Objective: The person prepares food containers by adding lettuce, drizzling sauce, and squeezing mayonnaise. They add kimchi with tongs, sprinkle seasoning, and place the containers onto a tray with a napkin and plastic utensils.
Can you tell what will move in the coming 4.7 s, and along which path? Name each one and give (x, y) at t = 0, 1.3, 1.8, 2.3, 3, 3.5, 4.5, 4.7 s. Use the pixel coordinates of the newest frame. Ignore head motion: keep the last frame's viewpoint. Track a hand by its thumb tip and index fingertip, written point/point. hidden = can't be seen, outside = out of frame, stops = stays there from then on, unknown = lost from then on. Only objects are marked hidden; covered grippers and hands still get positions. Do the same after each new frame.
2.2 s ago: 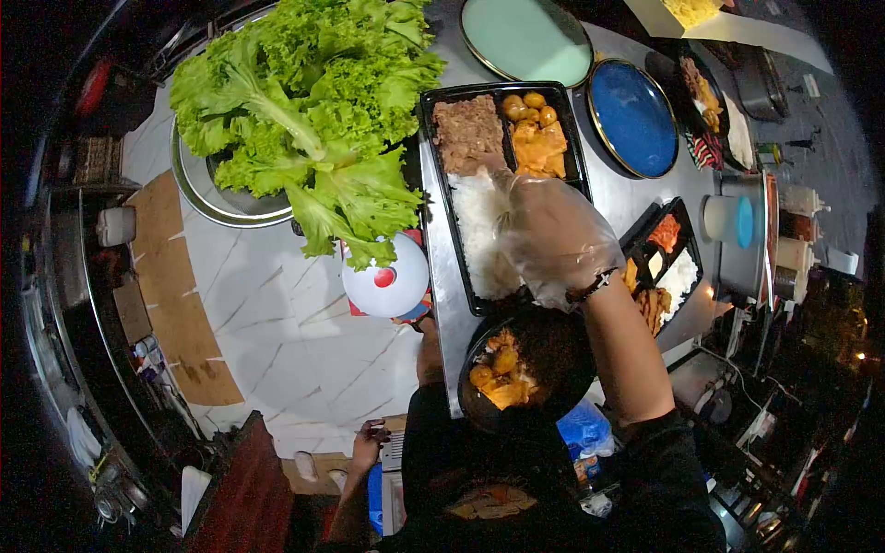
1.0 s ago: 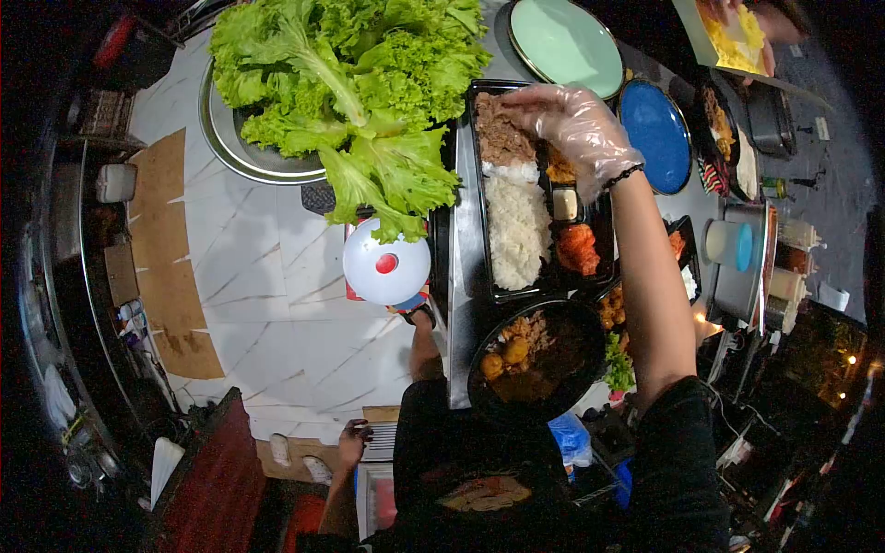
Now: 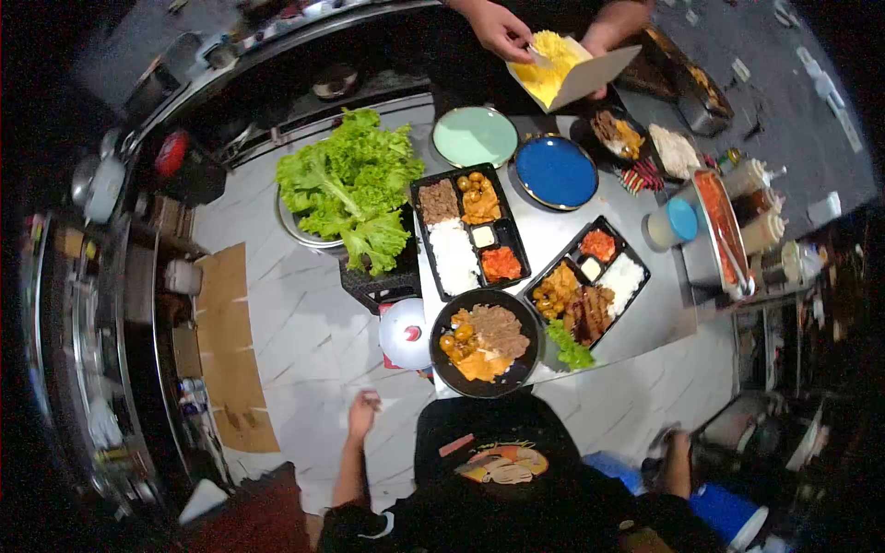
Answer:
green lettuce leaf: hidden (282, 117) (412, 347) (565, 404) (620, 420) (620, 415) (548, 277) (551, 244)
left hand: (368, 392)/(374, 390) (275, 106)/(276, 99) (417, 345)/(403, 312) (574, 407)/(567, 387) (633, 421)/(615, 402) (627, 414)/(616, 395) (548, 302)/(544, 288) (538, 287)/(529, 275)
right hand: (664, 421)/(673, 412) (594, 417)/(606, 407) (417, 377)/(433, 362) (601, 411)/(598, 403) (645, 416)/(641, 418) (647, 406)/(641, 400) (573, 267)/(571, 259) (584, 240)/(584, 228)

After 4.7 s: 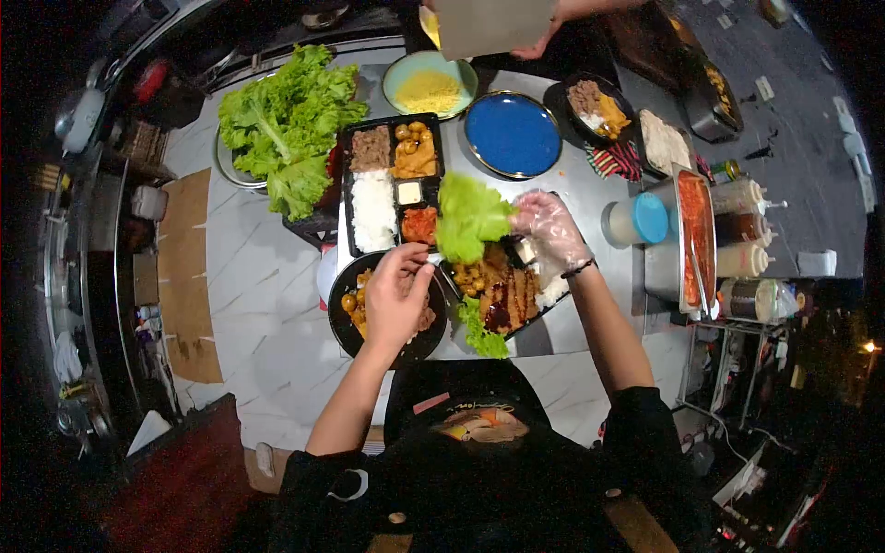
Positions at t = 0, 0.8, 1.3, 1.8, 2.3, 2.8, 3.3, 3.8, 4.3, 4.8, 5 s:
black bento tray with cutlet, rice and lettuce: (514, 276) (514, 276) (514, 276) (515, 260) (566, 284) (575, 286) stops
green lettuce leaf: (472, 216) (360, 151) (226, 121) hidden hidden hidden hidden hidden hidden hidden hidden
left hand: (432, 265)/(426, 250) (328, 291)/(326, 273) (237, 130)/(217, 130) (450, 370)/(448, 361) (513, 354)/(512, 337) (490, 407)/(490, 396) (459, 429)/(457, 420) (477, 428)/(471, 421) (480, 435)/(470, 432) (463, 427)/(454, 424) (450, 430)/(443, 428)
right hand: (513, 219)/(516, 204) (387, 188)/(404, 178) (536, 274)/(540, 263) (586, 252)/(587, 247) (623, 293)/(625, 285) (632, 342)/(637, 330) (590, 288)/(586, 273) (588, 385)/(584, 371) (586, 372)/(583, 330) (572, 400)/(589, 394) (553, 420)/(564, 417)

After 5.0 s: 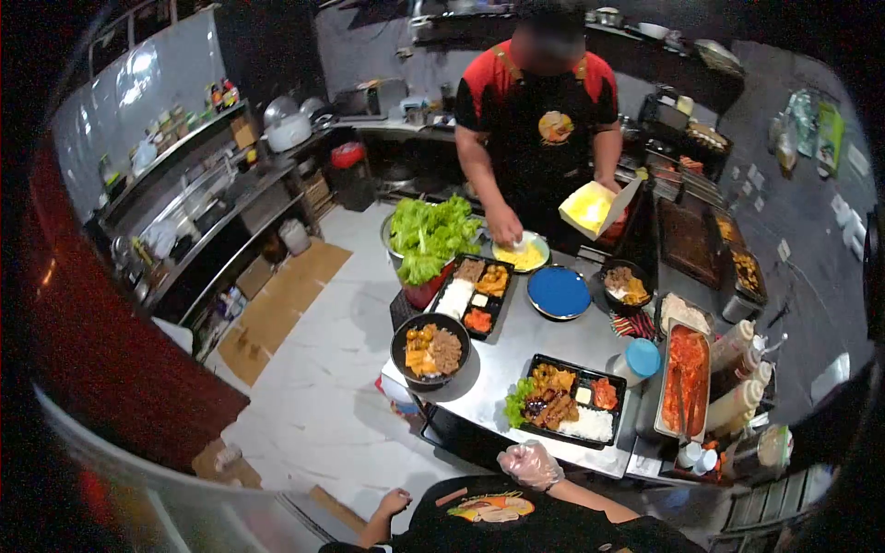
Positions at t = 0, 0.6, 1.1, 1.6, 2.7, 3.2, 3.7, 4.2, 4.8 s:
breaded fried cutlet: (550, 409) (550, 409) (550, 409) (555, 410) (553, 402) (558, 388) (554, 378) (546, 395) (548, 403)
left hand: (413, 494)/(409, 493) (376, 514)/(379, 508) (396, 512)/(396, 509) (475, 423)/(478, 414) (516, 400)/(521, 384) stops
right hand: (503, 457)/(514, 465) (449, 486)/(461, 487) (467, 509)/(470, 508) (568, 385)/(570, 375) (564, 382)/(563, 381) (568, 374)/(568, 370) (568, 370)/(566, 363) (560, 410)/(554, 396) (547, 434)/(539, 413)

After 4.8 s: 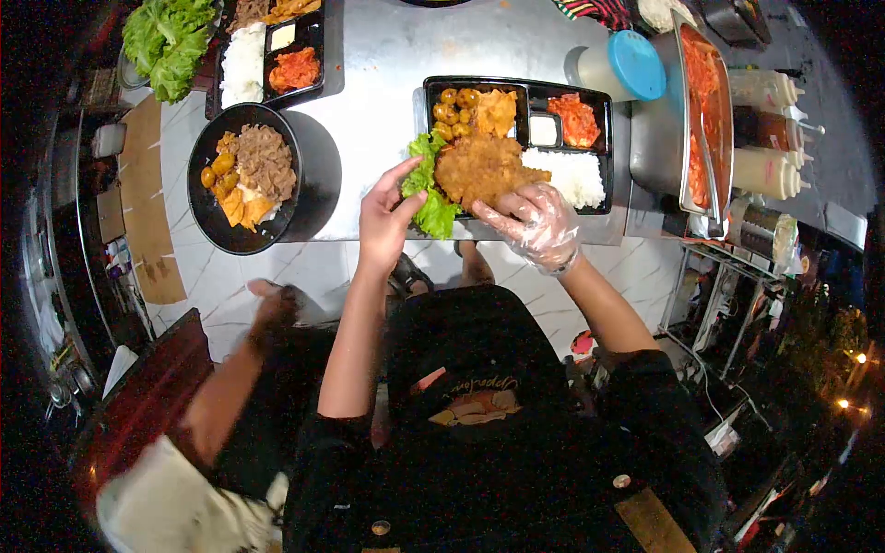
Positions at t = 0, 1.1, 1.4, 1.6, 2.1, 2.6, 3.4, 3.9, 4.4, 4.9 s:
breaded fried cutlet: (485, 170) (490, 168) (469, 167) (466, 165) (487, 167) stops
squeeze bottle of dark sauce: (769, 131) (769, 131) (769, 131) (769, 131) (769, 131) (769, 131) (760, 132) (849, 170) (822, 170) (537, 217)
left hand: (425, 194)/(417, 159) (424, 190)/(419, 155) (424, 188)/(419, 152) (425, 187)/(418, 153) (451, 204)/(425, 151) (775, 252)/(774, 249) (747, 268)/(764, 263) (633, 309)/(624, 311) (304, 346)/(237, 343) (336, 326)/(331, 310)
right hand: (504, 228)/(479, 203) (506, 217)/(506, 205) (494, 160)/(494, 132) (486, 147)/(485, 124) (616, 208)/(637, 167) (771, 219)/(776, 201) (796, 156)/(803, 146) unknown

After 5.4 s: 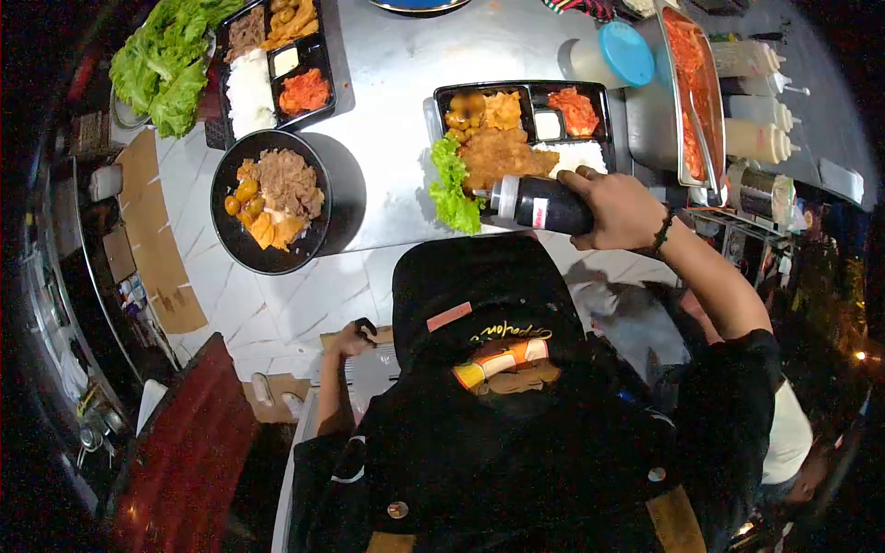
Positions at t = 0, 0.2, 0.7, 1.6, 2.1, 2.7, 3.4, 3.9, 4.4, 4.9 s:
squeeze bottle of dark sauce: (543, 205) (542, 200) (558, 156) (562, 209) (579, 173) (593, 172) (598, 188) (608, 246) (831, 167) (752, 82)
left hand: (373, 339)/(373, 330) (373, 346)/(371, 334) (372, 338)/(370, 328) (372, 340)/(371, 333) (371, 340)/(373, 330) (372, 339)/(372, 327) (376, 342)/(374, 331) (368, 341)/(367, 328) (429, 281)/(421, 271) (461, 326)/(447, 326)
right hand: (581, 234)/(567, 175) (582, 230)/(565, 171) (603, 183)/(585, 133) (606, 242)/(594, 192) (625, 215)/(617, 164) (633, 211)/(628, 164) (641, 225)/(637, 178) (621, 293)/(647, 236) (852, 191)/(861, 213) (757, 75)/(789, 114)

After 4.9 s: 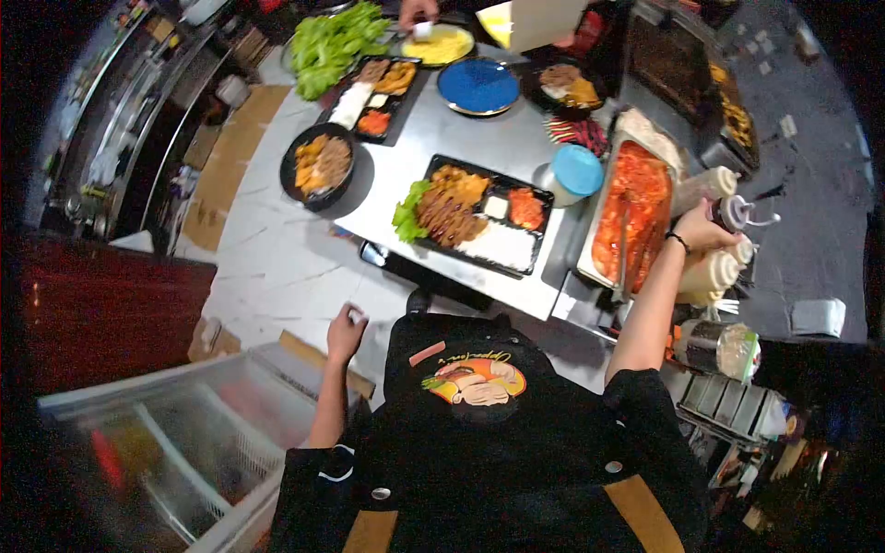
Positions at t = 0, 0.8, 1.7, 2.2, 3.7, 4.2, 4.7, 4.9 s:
plastic container with blue lid: (571, 174) (571, 174) (571, 174) (571, 174) (569, 147) (509, 149) (526, 203) (495, 214)
left hand: (367, 317)/(358, 312) (388, 336)/(399, 319) (503, 380)/(509, 372) (521, 361)/(522, 347) (454, 195)/(460, 181) (469, 144)/(470, 107) (393, 118)/(416, 106) (384, 135)/(417, 119)
right hand: (703, 194)/(739, 233) (476, 330)/(479, 338) (501, 376)/(521, 363) (545, 374)/(529, 365) (577, 163)/(579, 102) (521, 158)/(554, 110) (499, 198)/(556, 177) (460, 212)/(508, 188)

